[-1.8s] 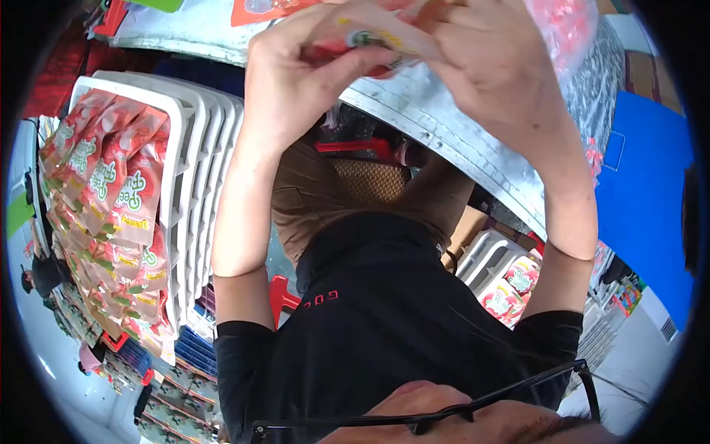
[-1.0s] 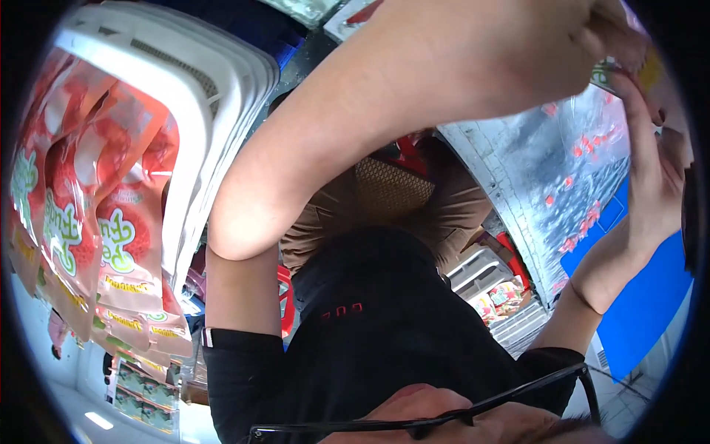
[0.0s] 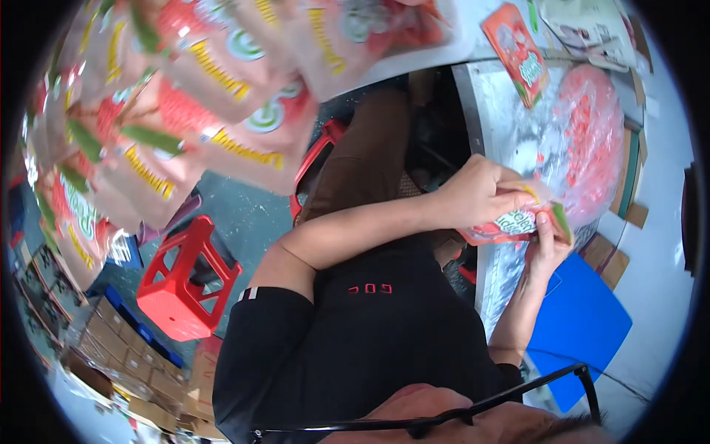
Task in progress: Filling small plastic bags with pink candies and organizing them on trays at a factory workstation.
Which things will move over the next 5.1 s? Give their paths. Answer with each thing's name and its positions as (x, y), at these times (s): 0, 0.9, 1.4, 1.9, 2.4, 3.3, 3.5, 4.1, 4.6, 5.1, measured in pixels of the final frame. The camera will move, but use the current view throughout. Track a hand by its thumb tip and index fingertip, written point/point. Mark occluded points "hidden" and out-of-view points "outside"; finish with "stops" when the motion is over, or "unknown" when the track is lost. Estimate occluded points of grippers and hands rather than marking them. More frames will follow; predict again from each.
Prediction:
red Peeled Fudge pouch: (516, 220) (485, 214) (489, 229) (497, 252) (444, 358) (453, 337) stops
red Peeled Fudge pouch: (518, 55) (518, 55) (518, 55) (518, 55) (518, 55) (524, 59) (528, 94) (546, 168) (551, 164) (545, 189)
left hand: (524, 197)/(529, 188) (482, 209)/(486, 194) (506, 217)/(511, 208) (523, 240)/(517, 232) (528, 213)/(538, 204) (503, 61)/(499, 53) (493, 94)/(493, 87) (508, 157)/(505, 155) (503, 150)/(504, 150) (519, 172)/(513, 171)
right hand: (540, 215)/(545, 201) (502, 207)/(502, 195) (509, 222)/(511, 213) (531, 263)/(530, 258) (456, 363)/(457, 364) (508, 284)/(515, 285) (509, 203)/(524, 199) (518, 173)/(523, 168) (524, 174)/(533, 164) (500, 186)/(510, 181)

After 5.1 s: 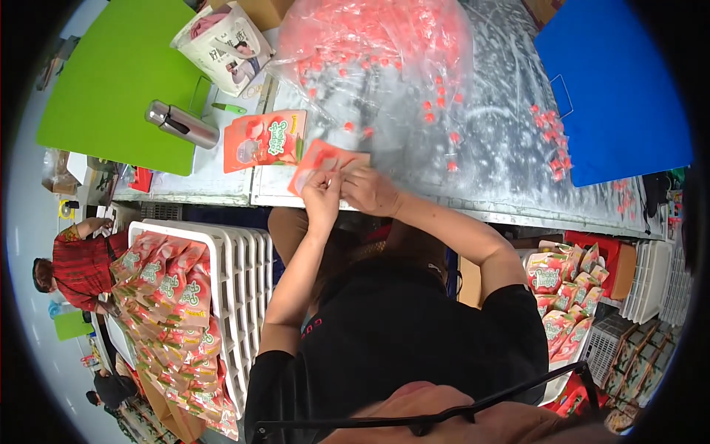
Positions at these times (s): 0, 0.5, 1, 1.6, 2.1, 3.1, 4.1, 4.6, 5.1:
red Peeled Fudge pouch: (327, 169) (350, 197) (345, 207) (310, 208) (307, 206) (307, 186) (327, 158) (320, 186) (320, 205)
handful of pink wrapped candies: hidden hidden hidden (356, 133) (375, 164) (372, 144) hidden hidden hidden
handful of pink wrapped candies: hidden hidden hidden hidden hidden hidden hidden (383, 83) (388, 144)
left hand: (336, 173)/(335, 178) (350, 220)/(356, 166) (342, 223)/(342, 177) (319, 224)/(302, 181) (320, 217)/(294, 176) (335, 192)/(318, 151) (349, 178)/(310, 141) (340, 207)/(304, 173) (337, 223)/(300, 191)
right hand: (344, 198)/(340, 186) (351, 213)/(350, 206) (415, 149)/(425, 117) (346, 157)/(338, 131) (397, 149)/(392, 120) (373, 151)/(369, 145) (367, 89)/(369, 80) (374, 95)/(376, 74) (400, 152)/(394, 131)

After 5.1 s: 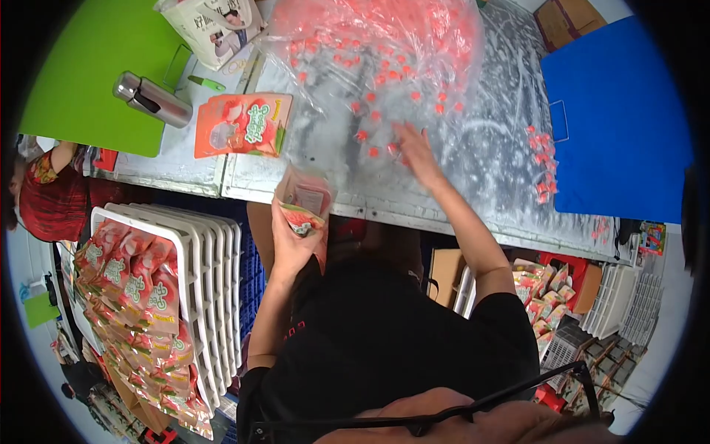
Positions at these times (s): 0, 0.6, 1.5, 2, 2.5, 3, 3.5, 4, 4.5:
red Peeled Fudge pouch: (305, 211) (301, 213) (296, 208) (319, 203) (329, 188) (319, 177) (297, 195) (292, 199) (290, 200)
handful of pink wrapped candies: (379, 144) (378, 150) (388, 160) (394, 174) (352, 169) hidden hidden hidden hidden
handful of pink wrapped candies: hidden hidden hidden hidden hidden hidden (363, 126) (357, 156) (357, 156)
left hand: (318, 226)/(281, 188) (316, 227)/(280, 190) (316, 221)/(281, 186) (332, 221)/(299, 174) (336, 206)/(324, 156) (332, 191)/(295, 150) (316, 206)/(278, 172) (314, 212)/(273, 178) (312, 209)/(270, 182)
right hand: (392, 155)/(389, 131) (396, 169)/(393, 142) (373, 193)/(373, 160) (383, 186)/(382, 171) (343, 175)/(337, 155) (364, 126)/(355, 109) (355, 133)/(359, 109) (378, 134)/(377, 110) (379, 150)/(373, 136)

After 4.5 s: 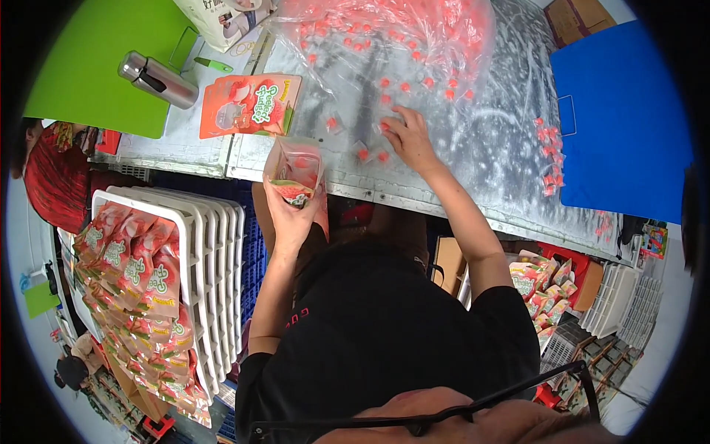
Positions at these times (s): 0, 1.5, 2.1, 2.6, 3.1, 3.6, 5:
red Peeled Fudge pouch: (297, 180) (335, 165) (355, 141) (335, 152) (349, 194) (350, 208) (350, 184)
handful of pink wrapped candies: (365, 141) (396, 140) (364, 122) hidden hidden hidden hidden
left hand: (320, 190)/(278, 161) (344, 182)/(316, 135) (373, 165)/(335, 109) (391, 156)/(342, 117) (362, 192)/(362, 172) (366, 198)/(365, 192) (316, 161)/(321, 156)
right hand: (388, 135)/(383, 120) (380, 139)/(385, 136) (382, 93)/(363, 90) (357, 158)/(352, 148) (376, 177)/(359, 162) (371, 191)/(366, 180) (383, 135)/(375, 136)

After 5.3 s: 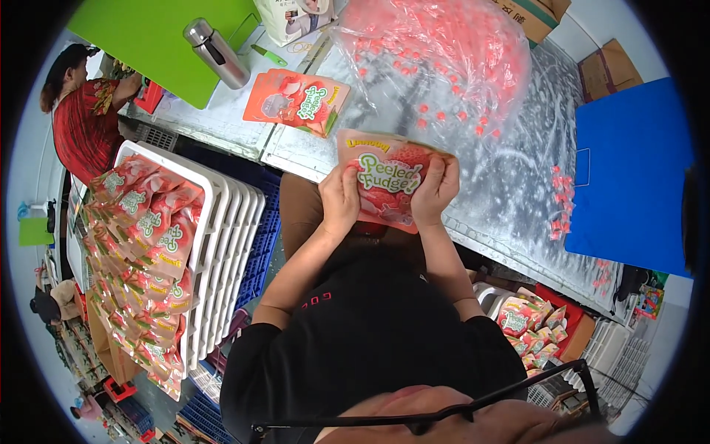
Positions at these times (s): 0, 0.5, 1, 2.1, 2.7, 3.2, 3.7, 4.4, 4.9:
red Peeled Fudge pouch: (389, 181) (379, 186) (382, 186) (376, 193) (373, 193) (376, 192) (375, 185) (491, 245) (533, 369)
red Peeled Fudge pouch: (300, 101) (300, 101) (300, 101) (300, 101) (300, 101) (300, 101) (300, 101) (300, 101) (313, 108)
left hand: (352, 165)/(356, 165) (364, 170)/(369, 161) (372, 173)/(377, 164) (371, 176)/(372, 160) (364, 166)/(373, 160) (373, 175)/(377, 168) (351, 165)/(374, 168) (362, 140)/(366, 130) (320, 114)/(313, 107)
right hand: (439, 155)/(428, 152) (418, 164)/(414, 160) (403, 172)/(402, 167) (395, 175)/(392, 169) (393, 174)/(389, 167) (394, 172)/(391, 167) (406, 154)/(399, 150) (525, 241)/(518, 237) (517, 351)/(528, 356)

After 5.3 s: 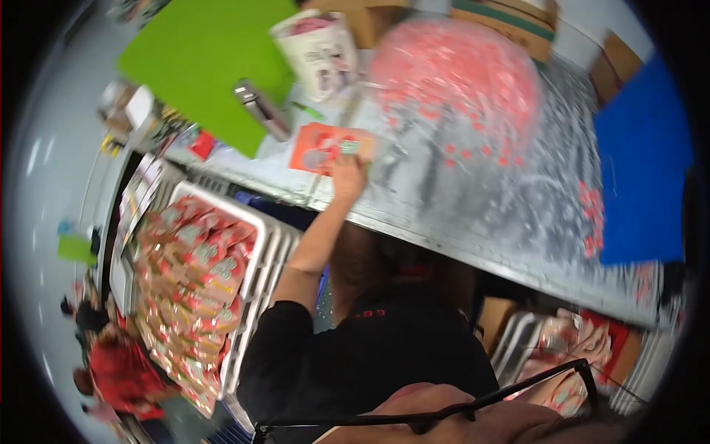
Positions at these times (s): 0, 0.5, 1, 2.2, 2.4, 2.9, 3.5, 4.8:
red Peeled Fudge pouch: (335, 150) (336, 149) (355, 180) (383, 234) (398, 220) (386, 219) (376, 246) (370, 262)
handful of pink wrapped candies: hidden hidden hidden hidden hidden (413, 102) (444, 161) (431, 201)
left hand: (359, 161)/(349, 161) (371, 158)/(364, 156) (383, 173)/(387, 176) (388, 222)/(413, 218) (408, 198)/(430, 202) (384, 215)/(394, 202) (373, 241)/(381, 213) (369, 259)/(372, 226)
right hand: (592, 329)/(604, 329) (442, 206)/(438, 199) (399, 199)/(393, 181) (384, 206)/(377, 202) (388, 197)/(387, 202) (406, 104)/(406, 92) (439, 185)/(436, 157) (448, 208)/(443, 194)

